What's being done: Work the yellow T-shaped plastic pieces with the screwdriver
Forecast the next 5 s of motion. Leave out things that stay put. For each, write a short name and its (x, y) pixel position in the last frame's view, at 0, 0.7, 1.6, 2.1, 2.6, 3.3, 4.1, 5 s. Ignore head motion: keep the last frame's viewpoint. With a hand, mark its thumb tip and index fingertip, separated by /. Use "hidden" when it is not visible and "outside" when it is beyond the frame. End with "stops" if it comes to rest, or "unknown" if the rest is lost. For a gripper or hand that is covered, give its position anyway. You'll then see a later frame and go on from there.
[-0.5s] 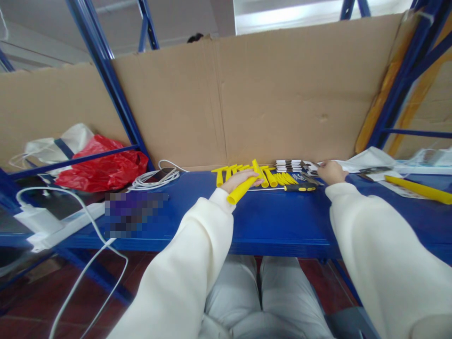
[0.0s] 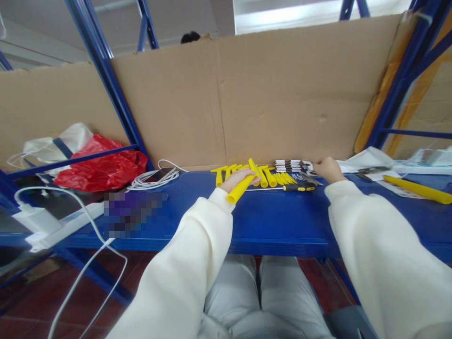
black and yellow screwdriver: (287, 187) (288, 187) (310, 153) (312, 154) (312, 155) (312, 157) (307, 155) (302, 157)
left hand: (254, 173)/(255, 165) (247, 170)/(245, 166) (246, 170)/(243, 167) (248, 172)/(247, 168) (249, 172)/(249, 168) (249, 173)/(249, 168) (248, 172)/(245, 167) (245, 172)/(243, 167)
right hand: (313, 166)/(309, 168) (297, 190)/(291, 185) (320, 152)/(315, 144) (320, 155)/(315, 146) (319, 155)/(319, 149) (319, 155)/(319, 150) (315, 156)/(313, 150) (326, 152)/(325, 140)

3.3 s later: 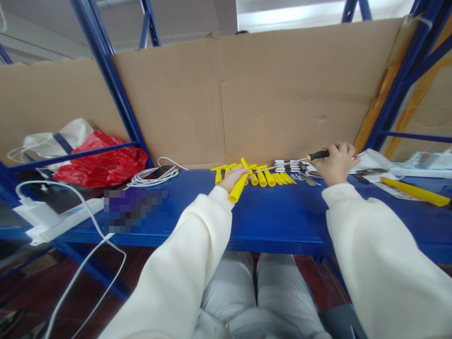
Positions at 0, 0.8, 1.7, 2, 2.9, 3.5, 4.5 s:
black and yellow screwdriver: (311, 157) (306, 156) (301, 157) (301, 157) (301, 156) (303, 158) (302, 160)
right hand: (318, 156)/(318, 150) (314, 156)/(312, 151) (324, 153)/(324, 141) unknown

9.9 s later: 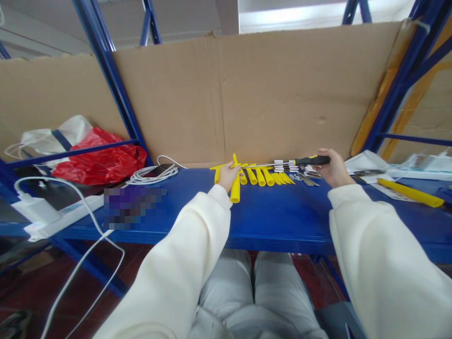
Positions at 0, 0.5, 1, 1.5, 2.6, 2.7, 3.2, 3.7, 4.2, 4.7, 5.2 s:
yellow T-shaped plastic piece: (236, 181) (236, 181) (236, 181) (236, 181) (236, 181) (236, 181) (236, 180) (236, 180) (240, 183) (253, 187) (257, 190)
black and yellow screwdriver: (298, 162) (297, 163) (297, 162) (297, 163) (297, 164) (297, 163) (300, 162) (300, 167) (270, 181) (265, 185) (265, 185)
left hand: (242, 168)/(241, 163) (241, 167)/(240, 162) (240, 167)/(240, 162) (240, 167)/(240, 161) (240, 168)/(241, 162) (241, 167)/(240, 162) (242, 167)/(241, 163) (243, 167)/(242, 163) (248, 170)/(249, 165) (263, 176)/(265, 170) (269, 179)/(272, 173)

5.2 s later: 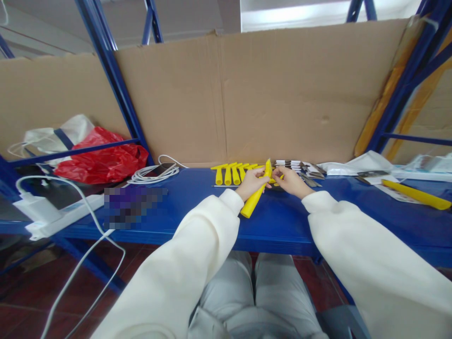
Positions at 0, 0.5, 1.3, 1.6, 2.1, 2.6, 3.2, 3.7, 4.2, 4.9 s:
yellow T-shaped plastic piece: (259, 190) (257, 189) (256, 189) (257, 188) (257, 188) (256, 189) (277, 186) (295, 179) (291, 178) (237, 183)
left hand: (271, 179)/(274, 173) (268, 177)/(270, 170) (266, 177)/(268, 168) (267, 177)/(266, 167) (266, 177)/(268, 168) (264, 176)/(268, 170) (285, 176)/(287, 170) (297, 170)/(295, 164) (295, 166)/(291, 161) (243, 168)/(234, 160)
right hand: (272, 176)/(272, 177) (273, 175)/(275, 176) (304, 178)/(307, 178) (304, 179)/(302, 179) (304, 177)/(302, 178) (303, 174)/(301, 175) (301, 175)/(298, 177) (304, 175)/(300, 174) (301, 179)/(295, 178) (299, 183)/(293, 181)

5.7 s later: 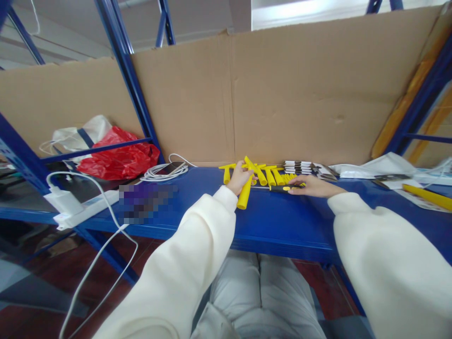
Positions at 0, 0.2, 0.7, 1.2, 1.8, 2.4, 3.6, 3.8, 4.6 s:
black and yellow screwdriver: (273, 188) (273, 188) (282, 179) (310, 170) (316, 163) (313, 165) (315, 165) (312, 161) (307, 166)
right hand: (287, 191)/(284, 186) (289, 195)/(284, 187) (298, 181)/(288, 175) (321, 171)/(314, 169) (329, 166)/(325, 162) (326, 168)/(318, 164) (325, 164)/(324, 159) (323, 164)/(322, 158) (318, 172)/(316, 167)

